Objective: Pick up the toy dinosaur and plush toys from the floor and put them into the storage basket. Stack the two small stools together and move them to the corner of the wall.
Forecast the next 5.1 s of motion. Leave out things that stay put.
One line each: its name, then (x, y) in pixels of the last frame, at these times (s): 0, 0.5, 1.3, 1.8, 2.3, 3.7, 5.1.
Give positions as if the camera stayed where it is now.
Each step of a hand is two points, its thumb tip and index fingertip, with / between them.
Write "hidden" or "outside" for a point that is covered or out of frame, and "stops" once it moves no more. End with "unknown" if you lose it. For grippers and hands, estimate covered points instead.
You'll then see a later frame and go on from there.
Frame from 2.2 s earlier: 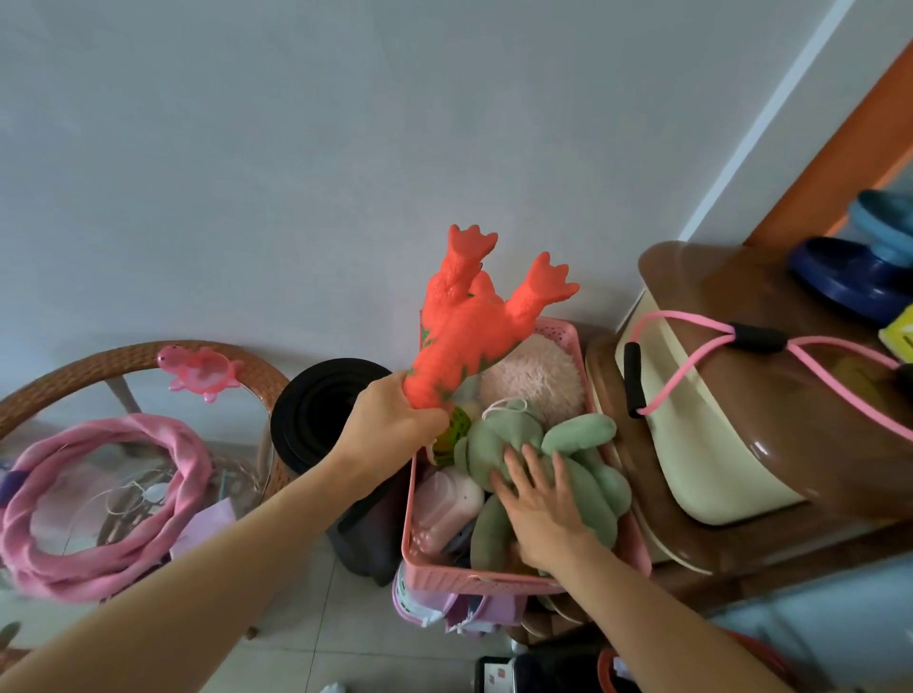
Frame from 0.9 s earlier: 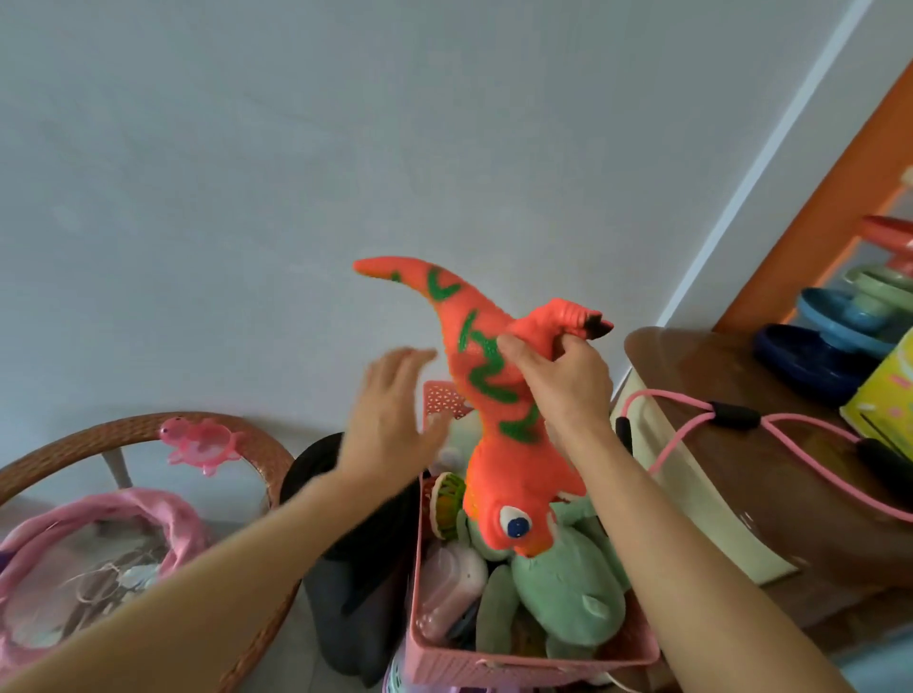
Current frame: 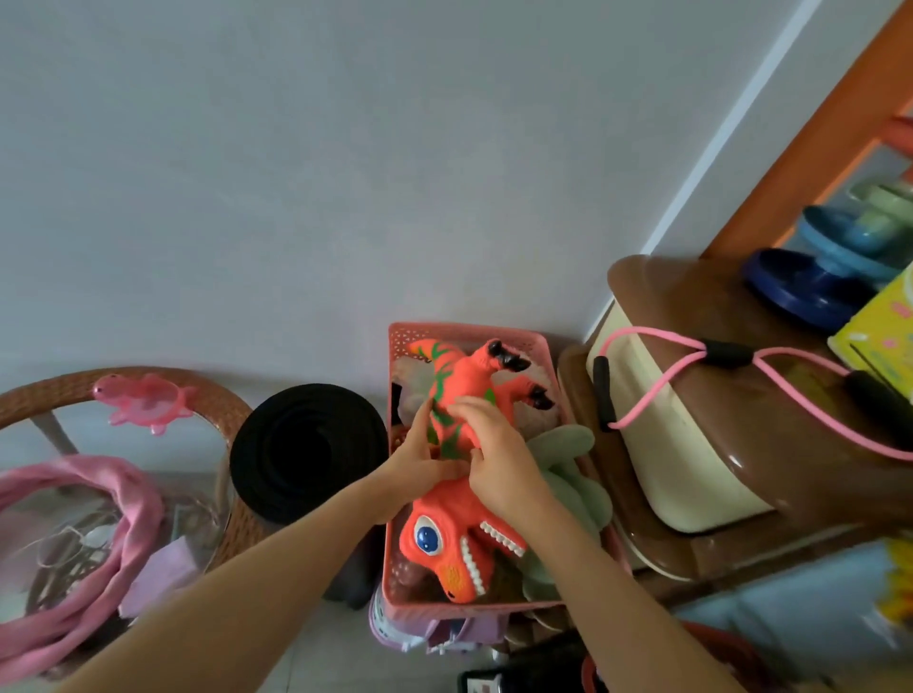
orange toy dinosaur: (459, 436) (440, 447) (436, 443) (440, 454) (440, 454) hidden hidden
left hand: (471, 466)/(438, 392) (428, 449)/(421, 380) (413, 457)/(412, 415) (390, 479)/(372, 419) (180, 677)/(141, 602) unknown
right hand: (476, 445)/(445, 398) (438, 438)/(438, 395) (442, 427)/(445, 387) (465, 459)/(476, 409) (302, 613)/(283, 556) unknown

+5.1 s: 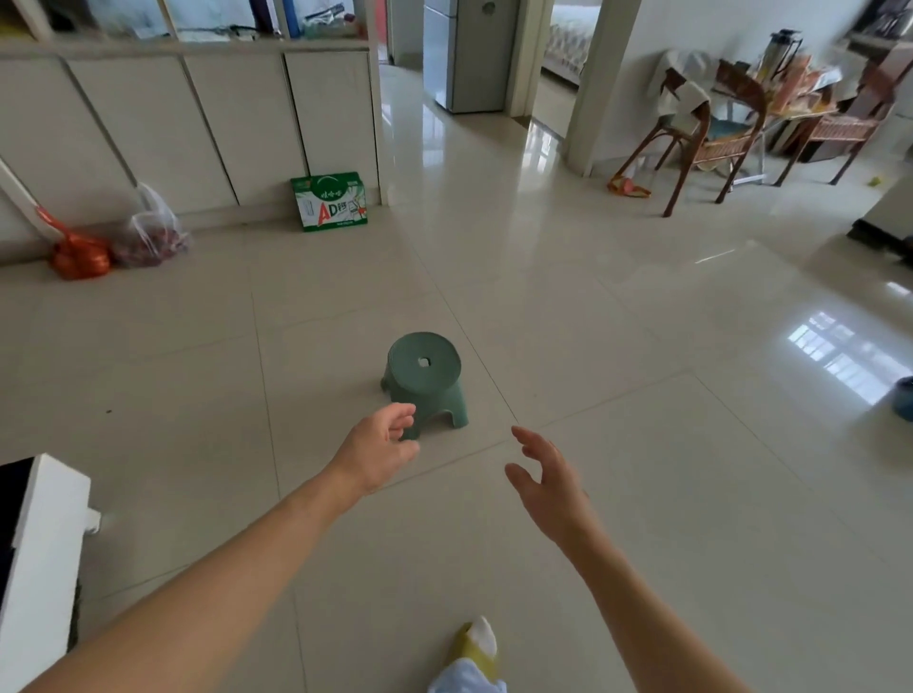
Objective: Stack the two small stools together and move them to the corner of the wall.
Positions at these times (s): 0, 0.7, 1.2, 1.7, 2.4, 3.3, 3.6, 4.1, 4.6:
green plastic stool: (424, 374) (424, 374) (424, 374) (422, 375) (415, 381) (475, 307) (521, 287) (634, 292) (763, 303)
left hand: (415, 444)/(414, 404) (444, 316)/(443, 304) (433, 325)/(431, 321) (440, 357)/(432, 352) (447, 366)/(423, 346) (504, 300)/(505, 266) (552, 277)/(558, 243) (685, 289)/(692, 255) (830, 300)/(838, 266)
right hand: (505, 464)/(507, 426) (510, 312)/(514, 295) (483, 310)/(488, 300) (485, 355)/(490, 346) (490, 370)/(496, 362) (565, 301)/(579, 294) (614, 286)/(634, 280) (781, 315)/(805, 311) outside

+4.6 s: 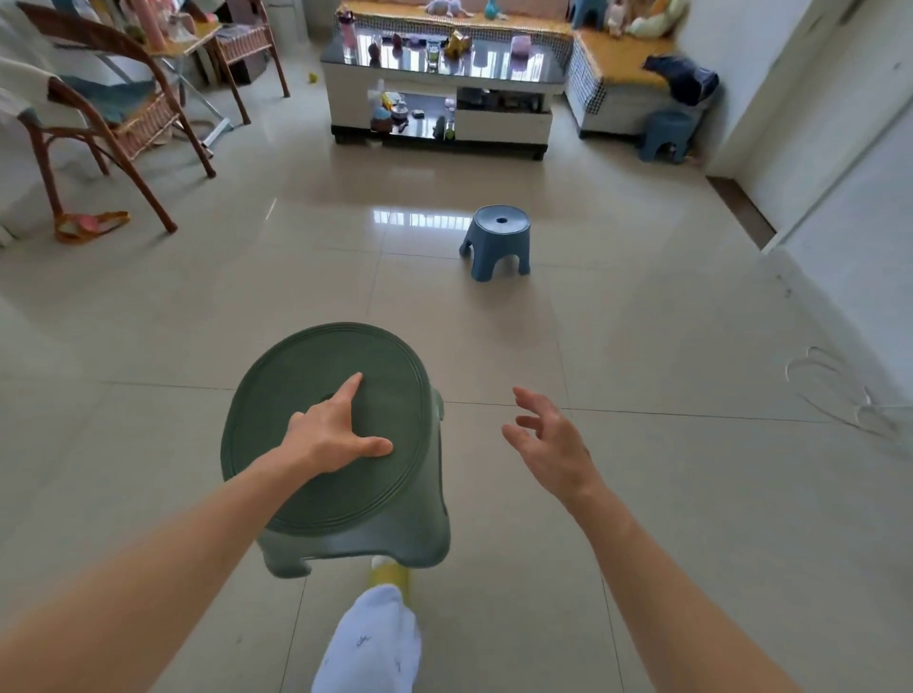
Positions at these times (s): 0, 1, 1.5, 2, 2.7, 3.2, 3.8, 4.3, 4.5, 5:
green plastic stool: (334, 440) (406, 218) (420, 166) (438, 140) (452, 165) (443, 211) (443, 232) (442, 226) (445, 216) (454, 173)
blue plastic stool: (498, 237) (498, 237) (498, 237) (498, 237) (498, 237) (498, 237) (497, 236) (509, 234) (520, 227) (542, 196)
left hand: (391, 439)/(358, 366) (441, 211)/(422, 181) (450, 158)/(431, 135) (465, 133)/(450, 117) (477, 157)/(454, 147) (469, 204)/(446, 196) (468, 227)/(446, 218) (468, 221)/(445, 212) (470, 212)/(448, 202) (480, 174)/(464, 159)
right hand: (501, 422)/(512, 383) (502, 197)/(510, 186) (504, 148)/(508, 140) (509, 116)/(512, 111) (511, 152)/(508, 153) (503, 200)/(499, 201) (499, 227)/(488, 222) (510, 225)/(493, 214) (512, 219)/(504, 205) (525, 173)/(537, 166)

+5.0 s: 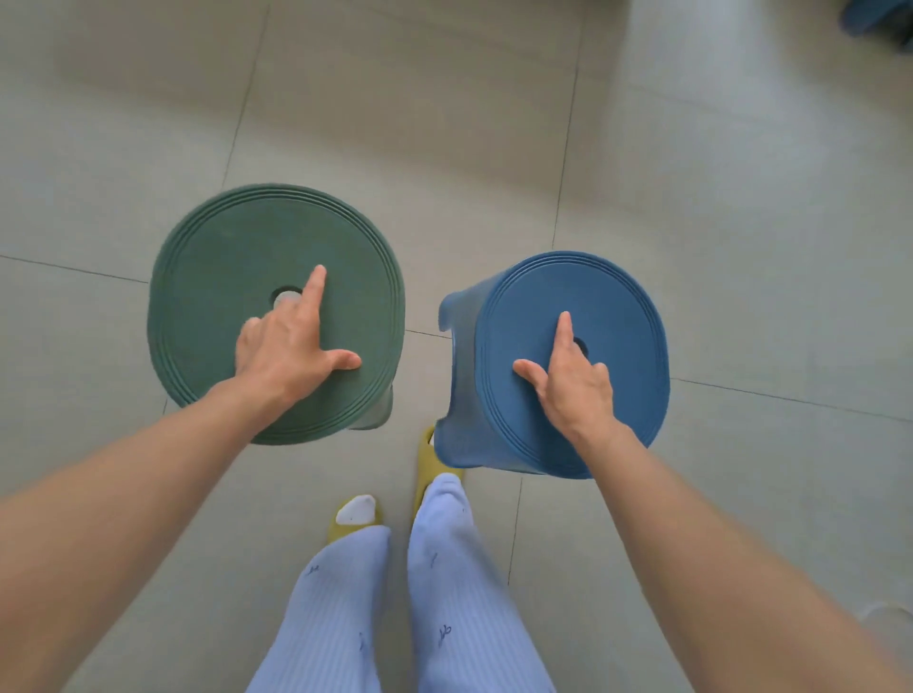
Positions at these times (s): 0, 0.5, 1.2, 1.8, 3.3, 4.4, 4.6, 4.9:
green plastic stool: (277, 313) (323, 339) outside outside outside outside outside outside
blue plastic stool: (561, 364) (700, 569) outside outside outside outside outside outside
left hand: (360, 353)/(315, 263) (425, 419)/(424, 269) outside outside outside outside outside outside
right hand: (520, 352)/(571, 306) (683, 547)/(786, 515) outside outside outside outside outside outside

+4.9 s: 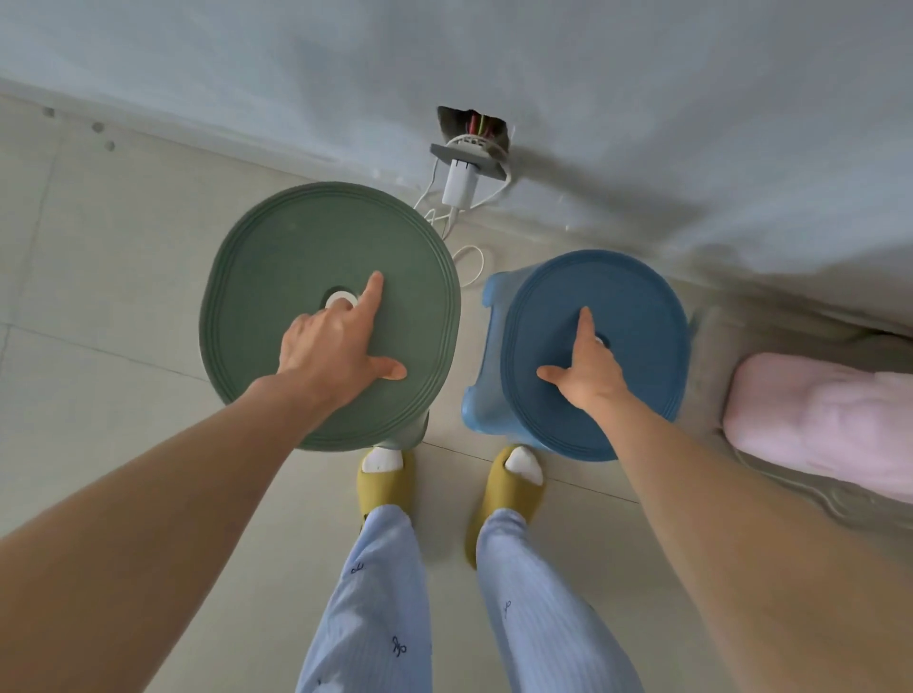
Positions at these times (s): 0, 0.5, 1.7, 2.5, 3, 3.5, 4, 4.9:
green plastic stool: (330, 316) (345, 324) (390, 319) (561, 323) (541, 329) (523, 329) (534, 333) (576, 318)
blue plastic stool: (585, 354) (587, 339) (638, 329) (638, 329) hidden hidden hidden hidden
left hand: (406, 361)/(373, 262) (423, 356)/(390, 265) (516, 390)/(488, 248) (723, 422)/(738, 290) (666, 398)/(669, 303) (636, 382)/(625, 303) (569, 351)/(586, 288) (559, 341)/(549, 306)
right hand: (539, 366)/(588, 305) (541, 348)/(588, 295) (526, 364)/(565, 310) (769, 420)/(805, 367) (713, 423)/(750, 385) (668, 418)/(697, 380) (625, 411)/(659, 406) (656, 410)/(679, 377)

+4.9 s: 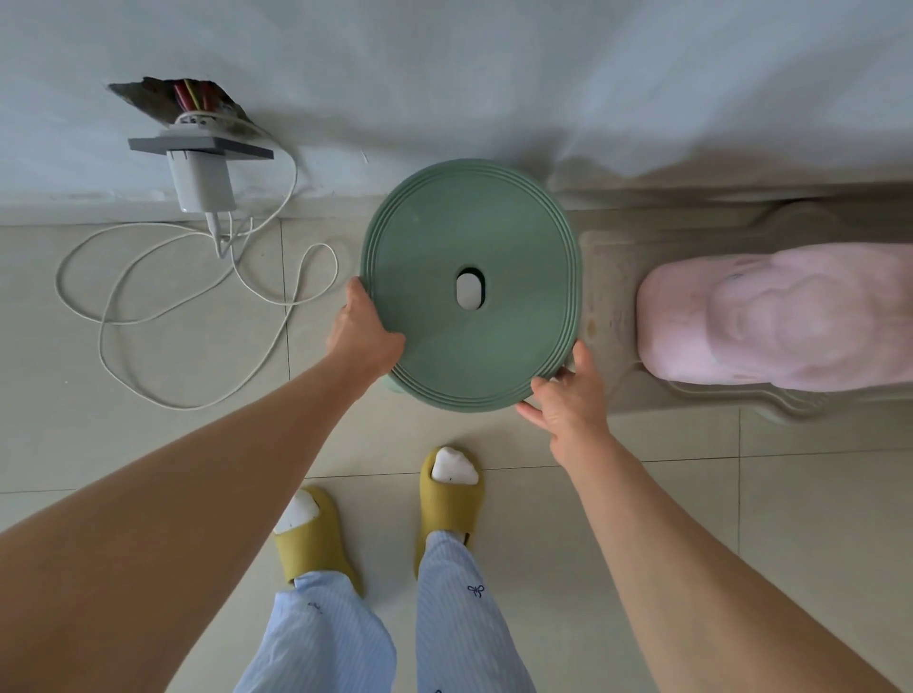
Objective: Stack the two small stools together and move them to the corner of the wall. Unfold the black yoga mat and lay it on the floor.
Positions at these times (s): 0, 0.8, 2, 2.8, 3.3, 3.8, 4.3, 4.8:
green plastic stool: (471, 286) (493, 270) (493, 270) (493, 270) hidden hidden hidden hidden
left hand: (390, 336)/(370, 297) (404, 320)/(356, 226) unknown
right hand: (530, 379)/(549, 332) (567, 370)/(616, 332) unknown

